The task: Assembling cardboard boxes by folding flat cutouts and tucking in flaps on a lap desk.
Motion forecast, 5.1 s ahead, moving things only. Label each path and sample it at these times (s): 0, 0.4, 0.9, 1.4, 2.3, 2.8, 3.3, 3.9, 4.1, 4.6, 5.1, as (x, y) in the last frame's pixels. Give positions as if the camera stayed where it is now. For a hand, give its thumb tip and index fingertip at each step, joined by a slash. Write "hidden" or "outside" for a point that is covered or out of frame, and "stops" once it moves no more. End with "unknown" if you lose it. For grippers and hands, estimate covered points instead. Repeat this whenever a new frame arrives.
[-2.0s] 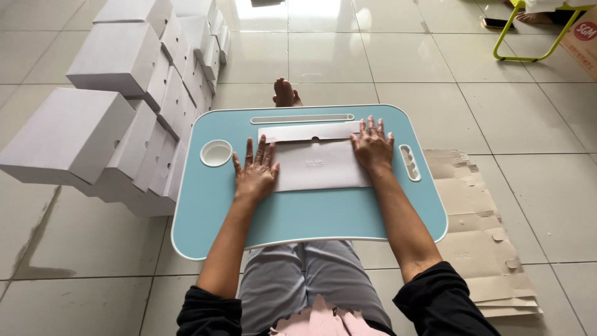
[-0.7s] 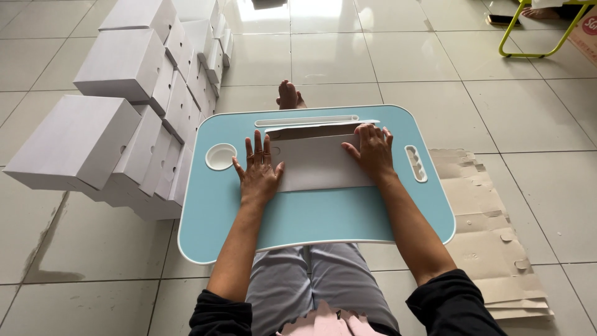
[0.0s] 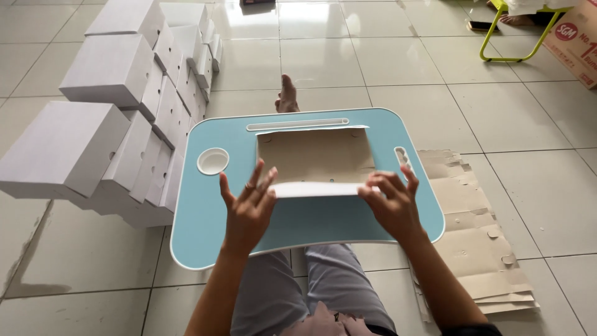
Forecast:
left hand: (276, 192)/(274, 193) (290, 237)/(282, 229) (285, 236)/(264, 207) (266, 241)/(262, 230) (261, 232)/(264, 230) (281, 239)/(273, 215) (339, 277)/(346, 239) (312, 269)/(344, 238) (312, 269)/(344, 239) (314, 238)/(319, 214) (252, 174)/(254, 159)
right hand: (360, 189)/(359, 191) (352, 232)/(355, 224) (369, 218)/(380, 195) (387, 225)/(391, 223) (388, 229)/(380, 221) (377, 232)/(394, 203) (354, 252)/(350, 233) (369, 170)/(367, 154) (354, 169)/(348, 150) (327, 179)/(335, 157) (326, 180)/(334, 158)

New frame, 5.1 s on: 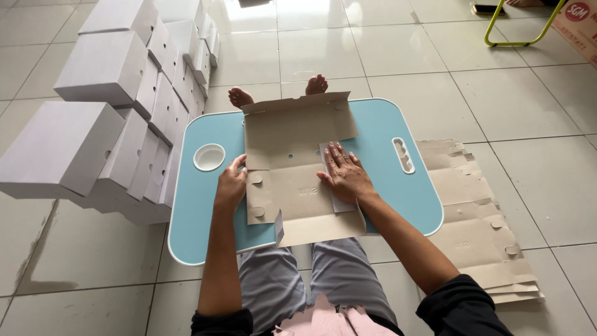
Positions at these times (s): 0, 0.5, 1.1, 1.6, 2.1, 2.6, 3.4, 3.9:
white and brown cardboard box blank: (302, 165) (306, 164) (311, 163) (313, 166) (314, 166) (309, 174) (311, 176) (311, 170)
left hand: (244, 171)/(246, 155) (266, 150)/(272, 141) (316, 162)/(303, 144) (332, 181)/(332, 163) (332, 184)/(332, 166) (269, 138)/(262, 118) (280, 144)/(283, 133) (284, 141)/(257, 117)
right hand: (318, 174)/(326, 151) (319, 173)/(326, 152) (322, 169)/(326, 151) (364, 131)/(363, 126) (342, 121)/(337, 111) (323, 134)/(322, 131) (325, 128)/(322, 130) (316, 122)/(351, 83)

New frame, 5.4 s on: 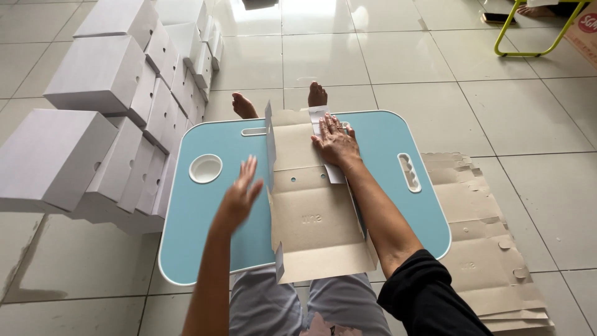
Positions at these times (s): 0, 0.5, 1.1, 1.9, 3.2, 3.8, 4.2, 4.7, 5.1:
white and brown cardboard box blank: (309, 189) (311, 191) (305, 193) (300, 199) (295, 194) (294, 192) (295, 192) (297, 191) (300, 191)
left hand: (261, 183)/(255, 160) (317, 291)/(292, 249) (302, 285)/(289, 256) (261, 254)/(262, 234) (338, 262)/(336, 243) (336, 260)/(333, 238) (336, 256)/(335, 239) (339, 255)/(337, 240) (341, 256)/(336, 235)
right hand: (312, 136)/(321, 120) (372, 185)/(357, 168) (349, 280)/(350, 252) (359, 243)/(359, 243) (349, 246)/(346, 230) (349, 247)/(347, 229) (347, 246)/(345, 230) (349, 244)/(351, 227) (349, 246)/(349, 226)

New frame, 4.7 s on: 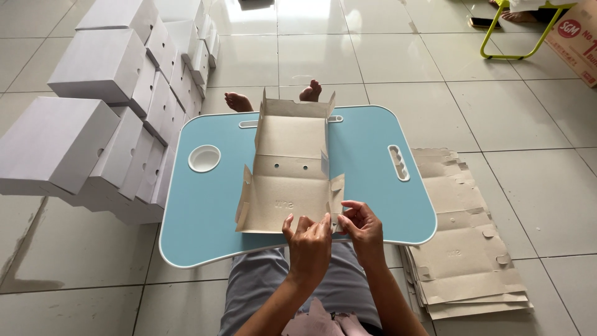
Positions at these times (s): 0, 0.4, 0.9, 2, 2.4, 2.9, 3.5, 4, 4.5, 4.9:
white and brown cardboard box blank: (291, 170) (294, 170) (293, 169) (303, 169) (305, 166) (310, 168) stops
left hand: (330, 229)/(328, 215) (331, 231)/(327, 211) (331, 228)/(330, 212) (276, 223)/(278, 211) (295, 227)/(292, 211) (302, 229)/(297, 215) (300, 233)/(302, 218) (300, 228)/(297, 213) (293, 227)/(274, 203) (294, 227)/(274, 203)
right hand: (339, 220)/(342, 205) (339, 223)/(339, 205) (340, 219)/(338, 211) (286, 244)/(290, 222) (305, 235)/(303, 218) (306, 237)/(302, 221) (308, 235)/(308, 214) (308, 234)/(304, 216) stops

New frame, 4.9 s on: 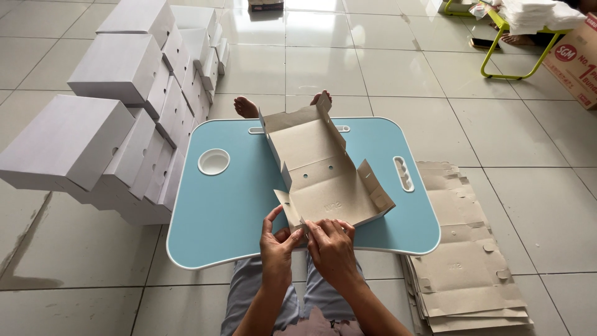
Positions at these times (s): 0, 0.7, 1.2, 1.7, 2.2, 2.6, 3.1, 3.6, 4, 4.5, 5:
white and brown cardboard box blank: (319, 174) (320, 174) (320, 174) (314, 175) (310, 176) (311, 178) (308, 169) (308, 169) (310, 163) stops
left hand: (301, 231)/(281, 207) (300, 232)/(279, 206) (294, 227)/(276, 203) (288, 227)/(279, 220) (289, 219)/(280, 219) (286, 226)/(274, 192) (273, 206)/(269, 184) (342, 149)/(335, 152) (335, 153)/(337, 152) (350, 160)/(341, 153) (349, 160)/(343, 156)
right hand: (311, 237)/(308, 221) (304, 234)/(305, 218) (305, 229)/(299, 225) (289, 225)/(290, 225) (281, 222)/(279, 216) (361, 148)/(361, 156) (343, 167)/(355, 182) (350, 173)/(355, 186) (355, 158)/(356, 167) stops

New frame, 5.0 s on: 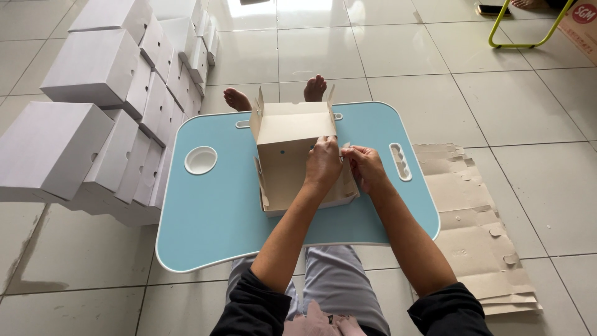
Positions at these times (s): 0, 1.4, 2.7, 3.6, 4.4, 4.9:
white and brown cardboard box blank: (298, 155) (298, 150) (304, 142) (301, 142) (295, 143) (294, 148)
left hand: (340, 151)/(333, 148) (326, 155)/(333, 147) (259, 145)/(256, 141) (263, 149)/(254, 142) (260, 140)/(249, 143) (253, 159)/(246, 138)
right hand: (343, 148)/(347, 156) (336, 146)/(338, 141) (280, 148)/(272, 133) (274, 157)/(264, 143) (268, 172)/(256, 165) (352, 120)/(345, 116)

